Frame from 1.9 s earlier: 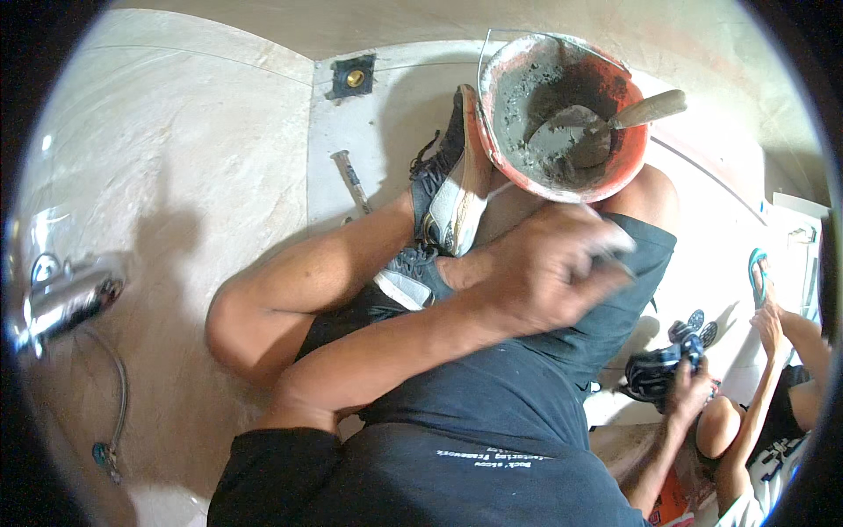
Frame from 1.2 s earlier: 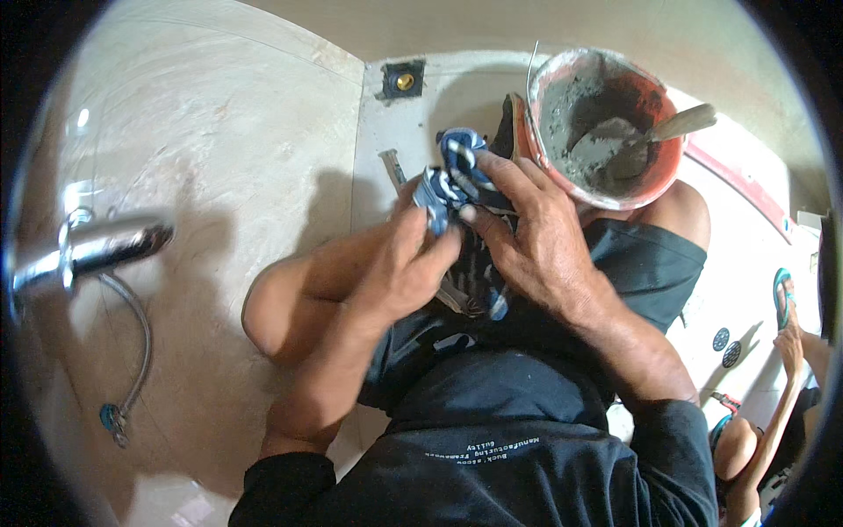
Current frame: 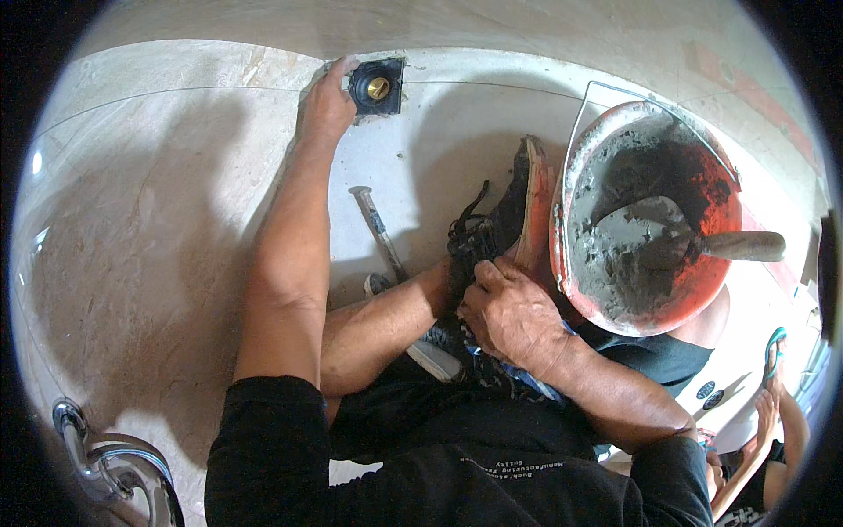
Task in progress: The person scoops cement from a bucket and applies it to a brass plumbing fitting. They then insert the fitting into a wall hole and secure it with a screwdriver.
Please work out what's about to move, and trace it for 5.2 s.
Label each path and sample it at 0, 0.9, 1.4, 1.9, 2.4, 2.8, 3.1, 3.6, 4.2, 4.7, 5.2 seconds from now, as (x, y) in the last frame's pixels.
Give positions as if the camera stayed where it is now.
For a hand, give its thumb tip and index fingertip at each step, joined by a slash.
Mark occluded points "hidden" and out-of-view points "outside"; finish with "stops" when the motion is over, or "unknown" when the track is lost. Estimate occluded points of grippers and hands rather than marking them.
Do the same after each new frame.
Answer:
blue and black patterned cloth: (503, 366) (503, 366) (503, 366) (505, 363) (505, 360) (505, 370) (511, 370) (501, 349) stops
slim metal hand tool: (377, 229) (377, 229) (377, 229) (377, 229) (377, 229) (377, 229) (381, 230) (389, 177) (472, 140) (476, 141) (469, 145)
left hand: (335, 92)/(350, 58) (342, 110)/(335, 103) (378, 93)/(384, 90) (576, 254)/(623, 210) (528, 281)/(573, 259) (340, 205)/(330, 199) (384, 198)/(368, 208) (385, 138)/(386, 149) (348, 118)/(346, 111) (355, 114)/(352, 113) (356, 114)/(352, 113)
right hand: (469, 315)/(477, 307) (467, 309)/(478, 300) (461, 306)/(470, 295) (465, 299)/(452, 263) (467, 296)/(475, 281) (474, 312)/(474, 298) (465, 315)/(465, 301) (400, 194)/(414, 177) (457, 153)/(462, 155) (457, 158)/(468, 153) (452, 162)/(462, 155)

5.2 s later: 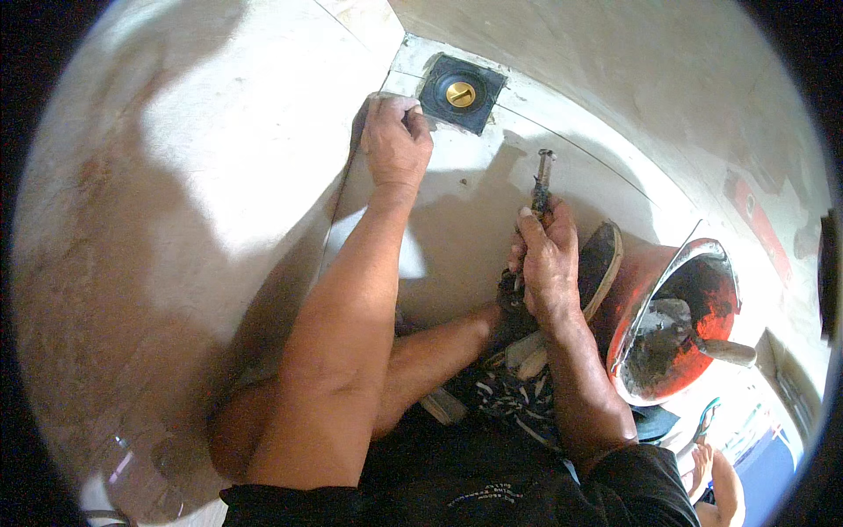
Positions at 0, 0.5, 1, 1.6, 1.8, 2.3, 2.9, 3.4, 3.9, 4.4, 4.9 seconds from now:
slim metal hand tool: (540, 198) (523, 146) (481, 156) (482, 152) (483, 155) (454, 97) (452, 102) (458, 154) (481, 156) (484, 158) (488, 115)
left hand: (417, 109)/(413, 105) (429, 107)/(414, 105) (429, 108)/(413, 105) (429, 108)/(412, 104) (431, 108)/(414, 104) (432, 108)/(412, 105) (430, 107)/(408, 105) (435, 112)/(416, 108) stops
right hand: (522, 211)/(526, 204) (516, 169)/(522, 151) (487, 174)/(489, 145) (489, 174)/(491, 144) (489, 175)/(491, 146) (446, 111)/(459, 93) (453, 117)/(461, 93) (464, 187)/(466, 150) (485, 186)/(489, 155) (486, 185)/(490, 154) (484, 142)/(496, 112)

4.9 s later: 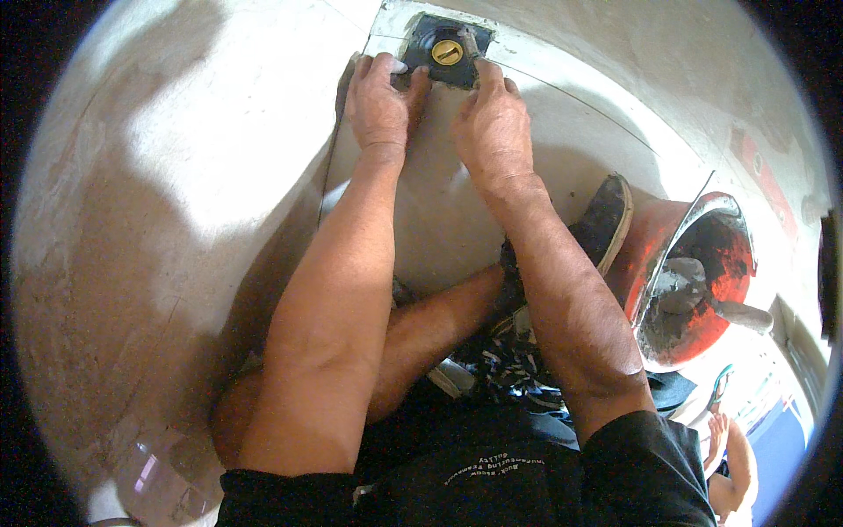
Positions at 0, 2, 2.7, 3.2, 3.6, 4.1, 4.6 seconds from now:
slim metal hand tool: (476, 69) (479, 73) (473, 117) (472, 112) (481, 81) stops
left hand: (427, 73)/(400, 70) (425, 72)/(400, 68) (412, 66)/(399, 58) (424, 70)/(403, 61) (426, 69)/(402, 60) (427, 69)/(404, 61) (389, 68)/(390, 50)
right hand: (476, 99)/(485, 68) (478, 99)/(488, 66) (482, 149)/(484, 116) (479, 145)/(481, 113) (483, 108)/(490, 75) (482, 104)/(492, 72) (486, 115)/(495, 80)

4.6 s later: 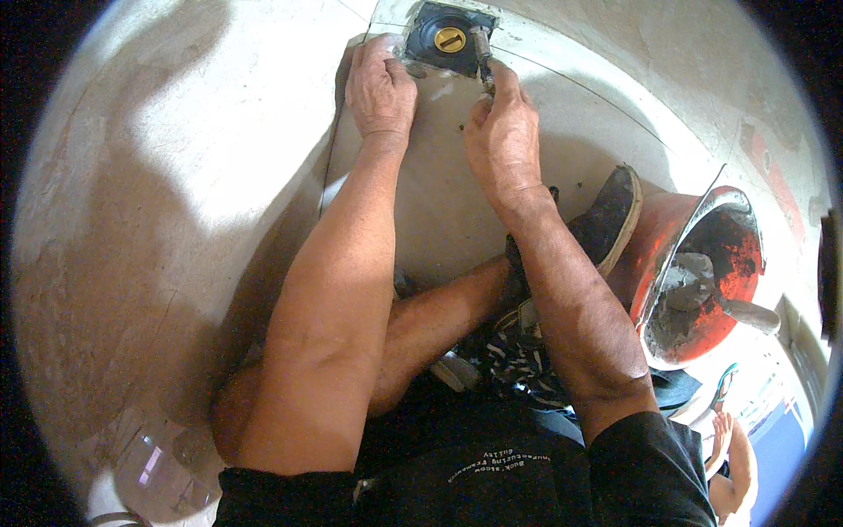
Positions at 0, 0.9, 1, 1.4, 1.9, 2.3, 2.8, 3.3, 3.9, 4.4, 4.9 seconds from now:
slim metal hand tool: (486, 72) (596, 113) stops
left hand: (389, 56)/(390, 38) (419, 91)/(406, 58) (430, 91)/(415, 58) (435, 98)/(439, 75) (438, 58)/(456, 38) (444, 46)/(451, 19) (451, 44)/(472, 24) (443, 59)/(472, 41) (379, 58)/(397, 19) (377, 69)/(394, 42) (526, 93)/(573, 67)
right hand: (489, 102)/(499, 67) (505, 249)/(502, 189) (519, 306)/(508, 263) (502, 278)/(494, 230) (505, 267)/(503, 213) (503, 271)/(500, 218) (502, 270)/(497, 217) (498, 269)/(494, 216) (499, 265)/(494, 212) (492, 267)/(500, 210) (466, 271)/(470, 224)

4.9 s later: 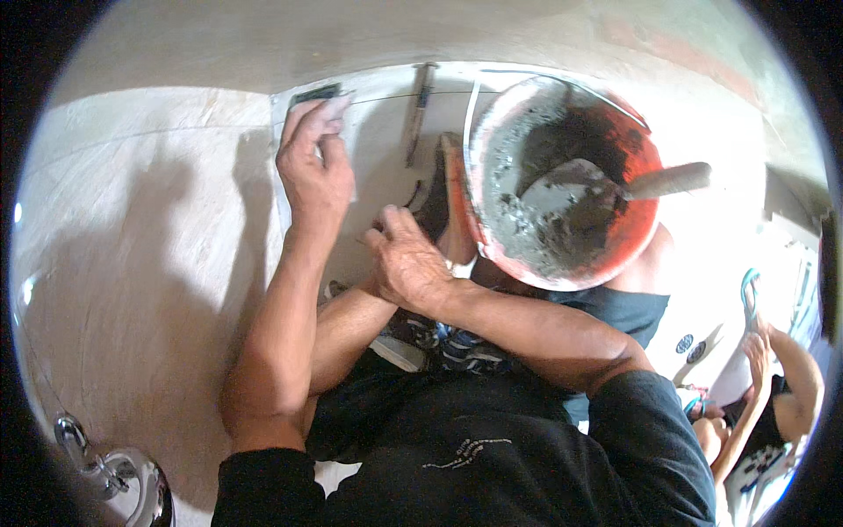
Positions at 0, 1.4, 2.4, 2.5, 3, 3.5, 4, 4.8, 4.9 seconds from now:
left hand: (327, 136)/(346, 101) (532, 233)/(551, 245) (285, 140)/(290, 114) (288, 137)/(294, 111) (285, 130)/(288, 109) (288, 139)/(291, 123) (290, 153)/(296, 136) (299, 154)/(308, 139) (305, 154)/(314, 140)
right hand: (382, 269)/(372, 234) (362, 266)/(358, 237) (387, 259)/(372, 239) stops

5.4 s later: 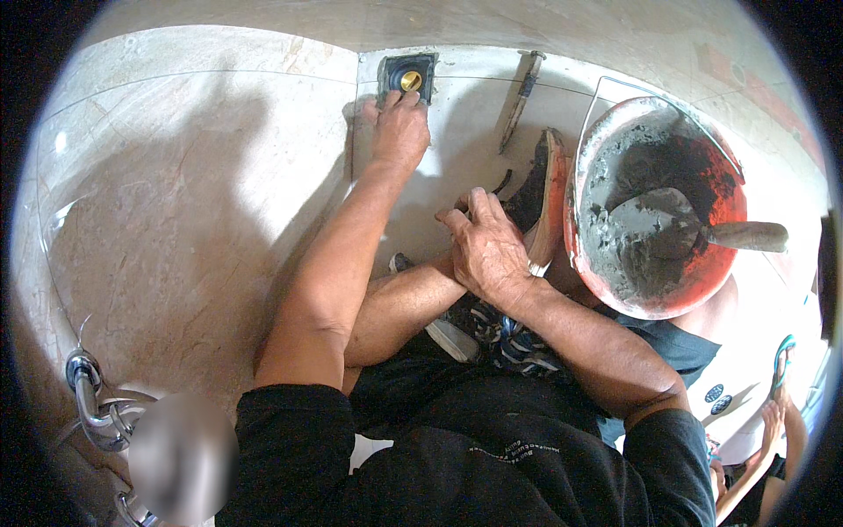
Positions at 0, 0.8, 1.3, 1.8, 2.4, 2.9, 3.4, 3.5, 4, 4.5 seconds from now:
left hand: (414, 119)/(419, 116) (385, 82)/(387, 71) (409, 75)/(402, 69) (425, 76)/(419, 70) (405, 80)/(397, 71) (508, 88)/(551, 64) (627, 273)/(623, 265) (630, 270)/(627, 259) (589, 207)/(627, 205) (385, 80)/(388, 69)

